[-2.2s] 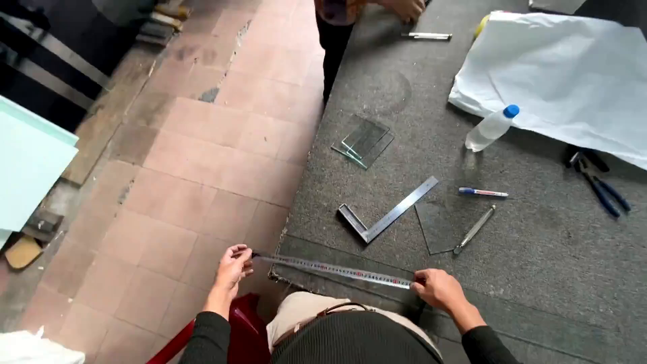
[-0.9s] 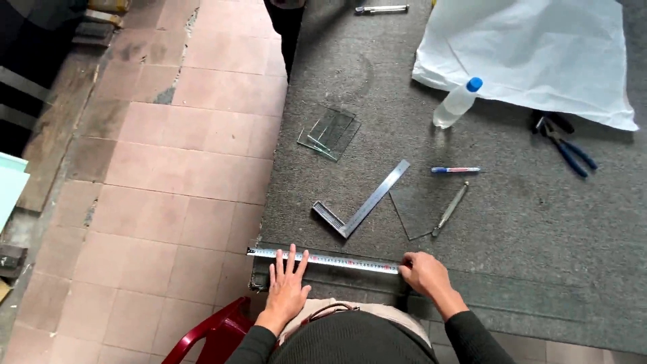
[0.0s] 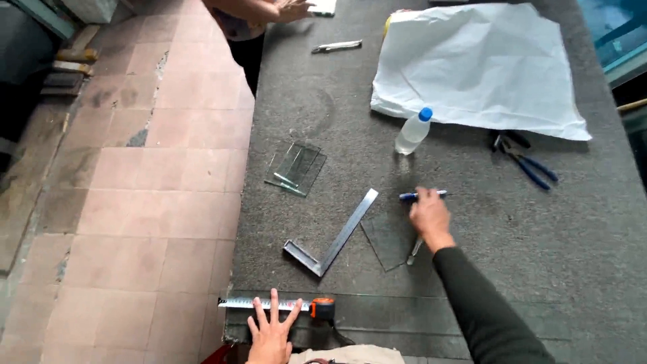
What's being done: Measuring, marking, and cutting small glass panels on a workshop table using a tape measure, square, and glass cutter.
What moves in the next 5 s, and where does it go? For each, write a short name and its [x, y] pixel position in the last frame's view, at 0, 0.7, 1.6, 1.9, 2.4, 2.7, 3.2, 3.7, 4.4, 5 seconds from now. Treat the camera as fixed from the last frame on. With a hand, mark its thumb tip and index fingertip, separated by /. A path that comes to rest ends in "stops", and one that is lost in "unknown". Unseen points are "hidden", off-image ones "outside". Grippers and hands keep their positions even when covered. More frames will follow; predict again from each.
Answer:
orange and black tape measure: [322, 309] [324, 310] [340, 305] [338, 304] [338, 304] [337, 304] [337, 304] [337, 304] [337, 324] [337, 324]
blue and white pen: [424, 195] [316, 270] [302, 289] [299, 291] [295, 291] [294, 290] [294, 290] [296, 290] [295, 311] [293, 311]
left hand: [284, 344]/[300, 300] [288, 345]/[302, 301] [252, 337]/[253, 298] [265, 335]/[264, 296] [263, 337]/[264, 295] [262, 336]/[264, 295] [261, 338]/[263, 296] [261, 336]/[263, 295] [255, 355]/[261, 311] [253, 355]/[261, 312]
right hand: [415, 204]/[418, 188] [304, 265]/[315, 270] [285, 280]/[286, 284] [281, 289]/[285, 292] [280, 289]/[285, 295] [280, 289]/[284, 295] [280, 288]/[283, 295] [280, 286]/[283, 292] [281, 307]/[284, 313] [281, 307]/[284, 313]

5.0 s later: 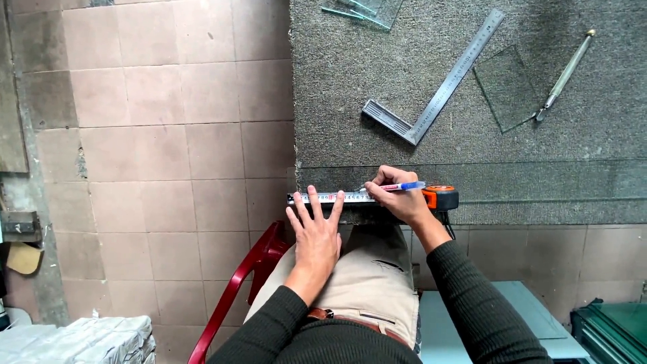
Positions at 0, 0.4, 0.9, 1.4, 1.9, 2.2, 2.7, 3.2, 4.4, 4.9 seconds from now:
orange and black tape measure: [441, 198] [440, 198] [441, 198] [441, 197] [444, 196] [416, 206] [402, 224] [558, 155] [606, 113] [606, 113]
blue and white pen: [394, 187] [393, 187] [393, 187] [392, 187] [405, 194] [418, 215] [410, 233] [559, 163] [590, 93] [590, 93]
steel L-shaped try square: [441, 98] [441, 98] [441, 98] [441, 98] [441, 98] [441, 98] [441, 98] [439, 105] [350, 169] [343, 165]
metal pen-style glass cutter: [565, 75] [565, 75] [565, 75] [565, 75] [565, 75] [565, 75] [565, 75] [565, 75] [585, 65] [435, 158]
left hand: [336, 235]/[341, 191] [335, 236]/[341, 191] [335, 235]/[341, 191] [335, 235]/[341, 191] [333, 233]/[341, 192] [325, 212]/[327, 193] [343, 220]/[343, 216] [384, 157]/[402, 125] [324, 214]/[328, 202] [320, 220]/[325, 205]
right hand: [368, 184]/[374, 191] [368, 183]/[374, 190] [368, 183]/[374, 190] [367, 184]/[372, 191] [380, 177]/[372, 193] [404, 201]/[407, 198] [393, 243]/[409, 226] [537, 162]/[565, 157] [563, 78]/[557, 91] [418, 150]/[425, 157]

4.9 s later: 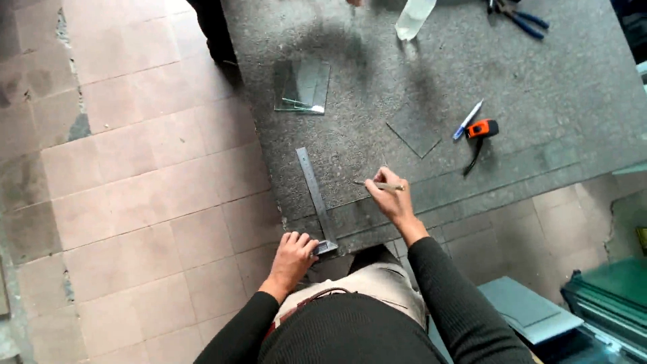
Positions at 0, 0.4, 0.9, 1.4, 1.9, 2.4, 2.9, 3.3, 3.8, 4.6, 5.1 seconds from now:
steel L-shaped try square: [320, 210] [322, 212] [321, 212] [320, 212] [321, 210] [326, 209] [327, 208] [328, 208] [329, 209] [345, 221] [344, 148]
metal pen-style glass cutter: [382, 186] [392, 220] [372, 206] [361, 222] [354, 222] [343, 223] [338, 226] [338, 226] [337, 230] [386, 276] [407, 289]
left hand: [315, 260]/[315, 246] [313, 261]/[313, 247] [316, 261]/[327, 231] [314, 261]/[325, 233] [313, 261]/[325, 233] [314, 261]/[324, 232] [314, 261]/[325, 232] [313, 261]/[324, 232] [313, 260]/[323, 232] [311, 254]/[312, 252] [283, 209]/[259, 193]
right hand: [368, 184]/[375, 188] [379, 213]/[378, 215] [357, 199]/[355, 199] [346, 218]/[344, 215] [338, 217]/[338, 215] [332, 217]/[332, 217] [328, 218]/[330, 220] [327, 218]/[329, 221] [327, 219]/[330, 224] [374, 266]/[374, 275] [392, 276]/[389, 280]

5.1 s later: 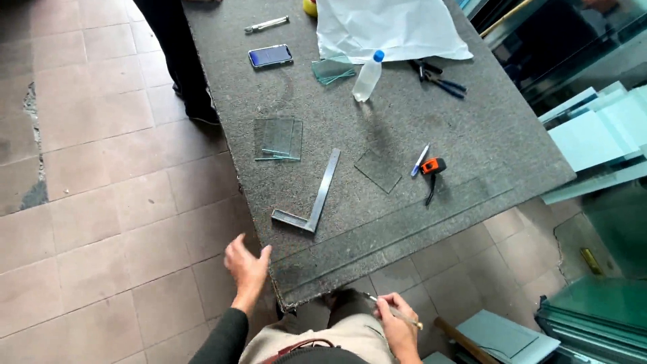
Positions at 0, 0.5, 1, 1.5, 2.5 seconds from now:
metal pen-style glass cutter: [394, 311] [405, 294] [395, 266] [462, 266] hidden
small rectangular glass piece: hidden hidden [301, 266] [373, 184] [386, 179]
left hand: [268, 248]/[243, 235] [235, 302]/[238, 301] [273, 263]/[276, 265] [356, 170]/[357, 176] [376, 187]/[389, 166]
right hand: [379, 300]/[376, 306] [389, 283]/[385, 290] [385, 259]/[376, 273] [451, 263]/[440, 274] unknown

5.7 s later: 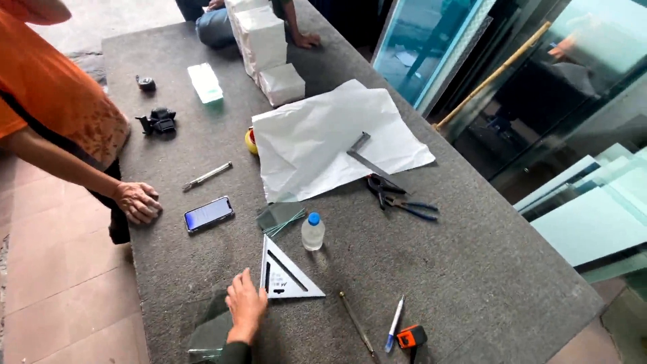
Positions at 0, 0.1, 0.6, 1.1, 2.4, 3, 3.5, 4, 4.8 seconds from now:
orange and black tape measure: [410, 337] [410, 337] [410, 337] [410, 337] outside outside outside outside outside
silver triangular speed square: [284, 276] [284, 277] [294, 280] [330, 312] outside outside outside outside outside
left hand: [263, 289]/[248, 270] [267, 281]/[249, 263] [273, 299]/[277, 279] [315, 338]/[327, 312] outside outside outside outside outside

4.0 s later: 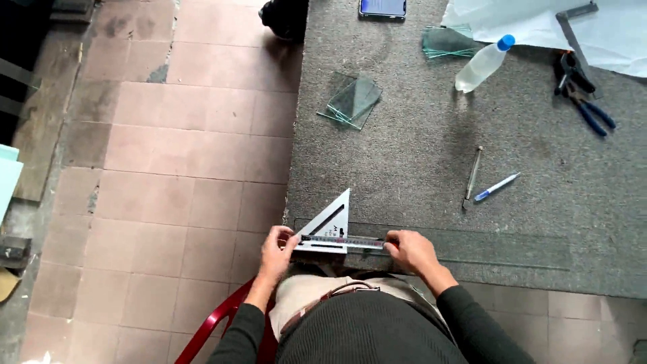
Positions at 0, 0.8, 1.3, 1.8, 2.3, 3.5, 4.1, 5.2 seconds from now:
orange and black tape measure: [390, 246] [381, 227] [382, 227] [382, 227] [383, 228] [404, 208] stops
metal pen-style glass cutter: [472, 178] [472, 178] [472, 178] [472, 178] [472, 178] [472, 178] [471, 191] [356, 242]
left hand: [298, 235]/[291, 229] [337, 247]/[337, 249] [333, 246]/[336, 248] [333, 247]/[337, 248] [332, 246]/[337, 248] [323, 256]/[338, 239] [328, 255]/[339, 238] [318, 248]/[338, 241]
right hand: [386, 244]/[387, 245] [373, 229]/[378, 225] [373, 228]/[378, 225] [374, 228]/[377, 224] [374, 227]/[378, 225] [407, 181]/[420, 180] [457, 191]/[459, 194] [346, 229]/[348, 231]

